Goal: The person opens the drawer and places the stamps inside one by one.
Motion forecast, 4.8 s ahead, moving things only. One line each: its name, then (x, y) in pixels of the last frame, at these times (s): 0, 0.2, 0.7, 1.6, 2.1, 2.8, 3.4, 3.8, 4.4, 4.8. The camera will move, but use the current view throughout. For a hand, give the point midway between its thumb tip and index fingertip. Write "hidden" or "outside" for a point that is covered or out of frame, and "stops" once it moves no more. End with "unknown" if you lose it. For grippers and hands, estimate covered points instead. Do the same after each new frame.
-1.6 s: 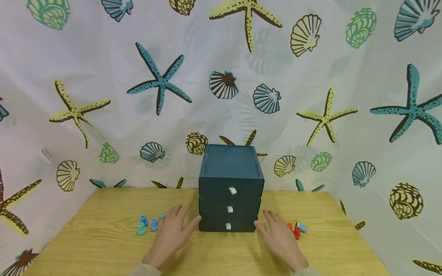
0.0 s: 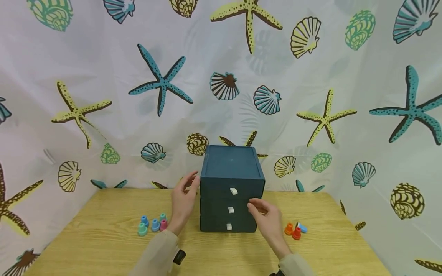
dark teal drawer with white pull tab: (233, 189) (233, 189) (233, 189) (233, 189) (232, 189) (232, 193) (233, 197) (233, 199) (234, 202) (233, 204)
left hand: (190, 170) (192, 167) (196, 165) stops
right hand: (234, 196) (231, 194) (227, 192) (223, 188) (220, 187) (221, 192) (222, 197) (222, 201) (223, 207) (223, 209)

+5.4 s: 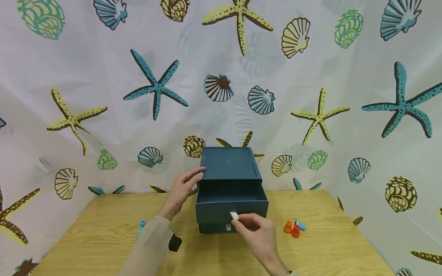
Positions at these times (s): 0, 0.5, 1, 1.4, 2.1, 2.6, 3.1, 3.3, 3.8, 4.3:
right hand: (221, 210) (230, 209) (243, 209) (252, 207) (260, 204) (267, 200) (275, 199) (278, 200) (281, 205) (280, 209)

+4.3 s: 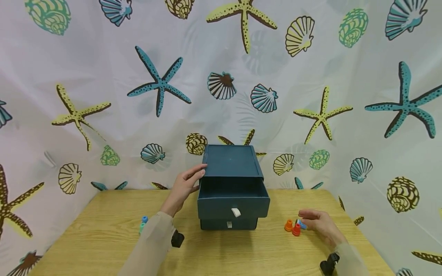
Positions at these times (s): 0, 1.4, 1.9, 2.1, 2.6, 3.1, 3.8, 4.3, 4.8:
light blue stamp: (302, 225) (300, 223) (302, 213) (303, 208) (303, 201) (299, 197) (288, 190) (279, 185) (274, 179)
right hand: (281, 207) (279, 214) (282, 203) (282, 198) (279, 192) (276, 189) (268, 183) (260, 179) (256, 173)

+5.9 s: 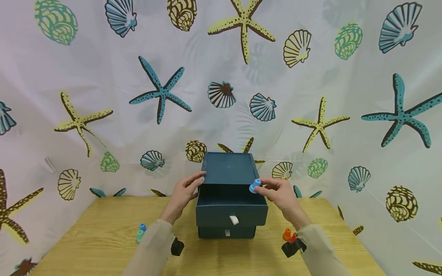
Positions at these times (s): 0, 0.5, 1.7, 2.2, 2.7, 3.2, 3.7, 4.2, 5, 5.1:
right hand: (240, 180) (236, 185) (236, 186) (246, 183) (251, 189) (257, 195) (261, 200) (266, 205) (273, 211) (274, 211)

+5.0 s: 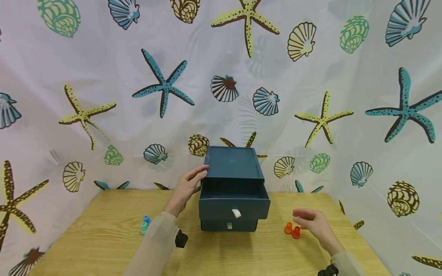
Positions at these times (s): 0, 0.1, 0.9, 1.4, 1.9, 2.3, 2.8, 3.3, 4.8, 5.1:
red stamp: (296, 232) (296, 232) (296, 232) (296, 233) (295, 233) (297, 229) (298, 225) (296, 219) (275, 196) (276, 193)
right hand: (274, 205) (275, 206) (276, 217) (276, 219) (276, 221) (278, 217) (279, 212) (276, 206) (257, 186) (258, 184)

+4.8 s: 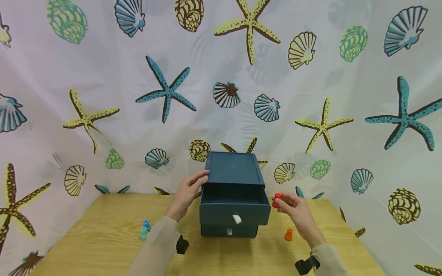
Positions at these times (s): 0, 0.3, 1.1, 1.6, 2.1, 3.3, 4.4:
red stamp: (276, 201) (278, 198) (275, 193) (271, 190) (270, 186) (254, 189) (249, 203)
right hand: (258, 191) (259, 189) (257, 186) (254, 182) (252, 178) (239, 181) (237, 182)

